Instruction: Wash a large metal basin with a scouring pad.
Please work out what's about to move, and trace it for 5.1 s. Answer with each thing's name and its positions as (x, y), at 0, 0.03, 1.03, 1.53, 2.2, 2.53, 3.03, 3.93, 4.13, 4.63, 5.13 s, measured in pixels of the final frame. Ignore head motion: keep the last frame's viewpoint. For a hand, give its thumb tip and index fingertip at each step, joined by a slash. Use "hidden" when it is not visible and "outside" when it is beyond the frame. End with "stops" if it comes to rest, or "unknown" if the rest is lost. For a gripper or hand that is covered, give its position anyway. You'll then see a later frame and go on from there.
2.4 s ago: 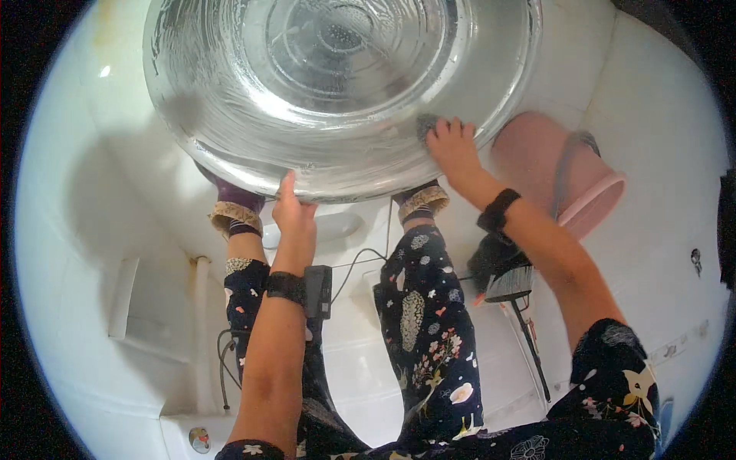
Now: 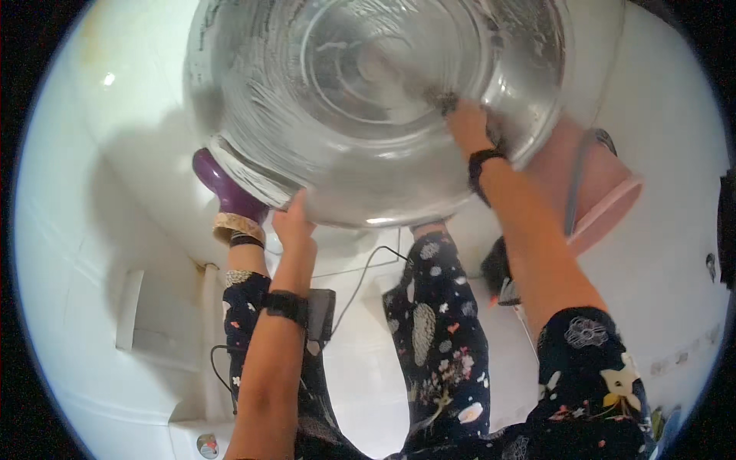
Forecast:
large metal basin: (385, 64) (371, 73) (361, 70) (414, 24) (399, 24) (400, 25) (413, 34) (394, 48) (391, 53) (385, 55) (386, 52)
gray scouring pad: (453, 107) (428, 113) (371, 165) (338, 115) (331, 140) (369, 146) (453, 139) (365, 149) (463, 109) (373, 151) (295, 160)
left hand: (294, 199)/(287, 196) (296, 197)/(289, 194) (308, 207)/(323, 211) (337, 173)/(357, 179) (306, 166)/(317, 168) (307, 167)/(317, 172) (295, 151)/(301, 156) (285, 171)/(292, 179) (284, 176)/(286, 182) stops
right hand: (432, 128)/(434, 126) (430, 123)/(431, 124) (374, 171)/(375, 169) (344, 134)/(350, 120) (343, 154)/(340, 142) (370, 167)/(371, 157) (458, 151)/(459, 145) (371, 165)/(372, 153) (465, 134)/(471, 113) (380, 168)/(380, 152) (315, 189)/(320, 188)

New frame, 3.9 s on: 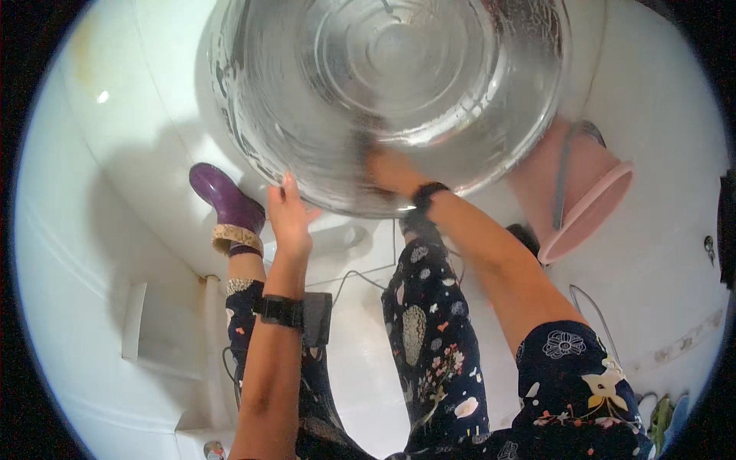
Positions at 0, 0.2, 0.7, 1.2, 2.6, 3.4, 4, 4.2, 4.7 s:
large metal basin: (397, 52) (394, 56) (388, 58) (388, 54) (277, 40) (330, 31) (367, 27) (359, 37) (349, 45)
gray scouring pad: (366, 149) (464, 110) (374, 151) (297, 161) (402, 86) (409, 96) (443, 94) (289, 135) (408, 129)
left hand: (287, 173)/(294, 181) (286, 178)/(288, 183) (285, 180)/(285, 186) (283, 179)/(285, 185) (307, 187)/(318, 186) (287, 183)/(308, 186) (292, 175)/(308, 180) (287, 181)/(303, 185) (277, 189)/(294, 194)
right hand: (372, 166)/(373, 153) (466, 135)/(472, 115) (381, 169)/(381, 152) (316, 190)/(322, 189) (414, 108)/(413, 99) (412, 117)/(420, 104) (444, 113)/(453, 96) (296, 167)/(298, 164) (417, 139)/(421, 134)

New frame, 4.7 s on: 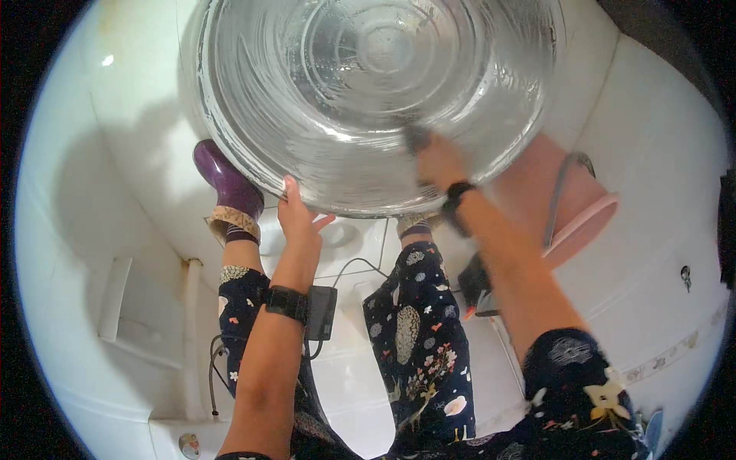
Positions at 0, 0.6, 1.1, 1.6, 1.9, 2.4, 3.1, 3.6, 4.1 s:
large metal basin: (384, 51) (411, 54) (423, 63) (420, 67) (416, 69) (422, 71) (408, 77) (412, 73) (417, 69)
gray scouring pad: (415, 139) (513, 89) (350, 144) (474, 98) (337, 94) (429, 135) (379, 110) (390, 89) (403, 61)
left hand: (288, 174)/(299, 183) (256, 112)/(248, 128) (311, 172)/(301, 174) (312, 174)/(301, 170) (314, 182)/(298, 178) (319, 185)/(305, 180) (315, 188)/(300, 190) (321, 189)/(307, 186) (329, 191)/(311, 184)
right hand: (423, 150)/(427, 146) (516, 113)/(519, 101) (357, 167)/(353, 158) (473, 108)/(476, 102) (330, 109)/(331, 100) (429, 140)/(428, 135) (375, 115)/(382, 115) (385, 98)/(388, 93) (392, 63)/(399, 65)

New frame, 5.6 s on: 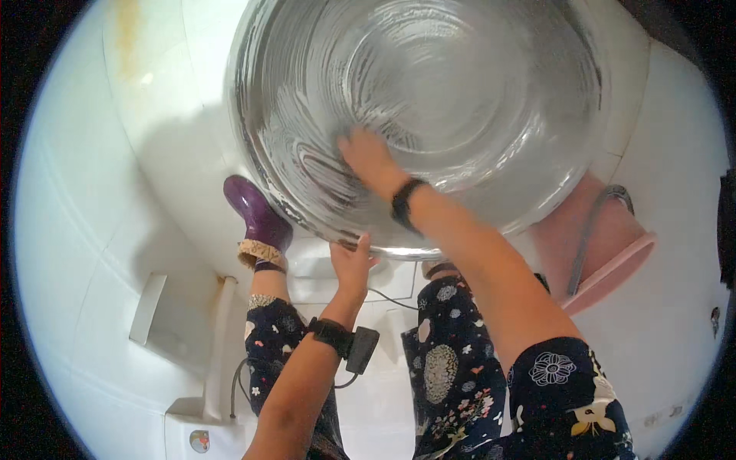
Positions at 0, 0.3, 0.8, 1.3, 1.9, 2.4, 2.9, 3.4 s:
large metal basin: (428, 87) (415, 94) (437, 93) (427, 96) (440, 82) (514, 96) (581, 141) (460, 63)
gray scouring pad: (348, 138) (440, 21) (343, 143) (516, 76) (366, 183) (576, 249) (589, 280) (598, 275)
left hand: (368, 235)/(352, 234) (360, 236)/(346, 237) (369, 234)/(357, 232) (366, 238)/(351, 233) (371, 227)/(363, 226) (275, 267)/(267, 243) outside/(334, 443) (208, 191)/(208, 183)
right hand: (349, 149)/(349, 144) (445, 30)/(445, 20) (342, 157)/(341, 151) (515, 84)/(520, 81) (366, 186)/(368, 178) (602, 240)/(592, 196) (585, 299)/(591, 285) (543, 364)/(543, 351)

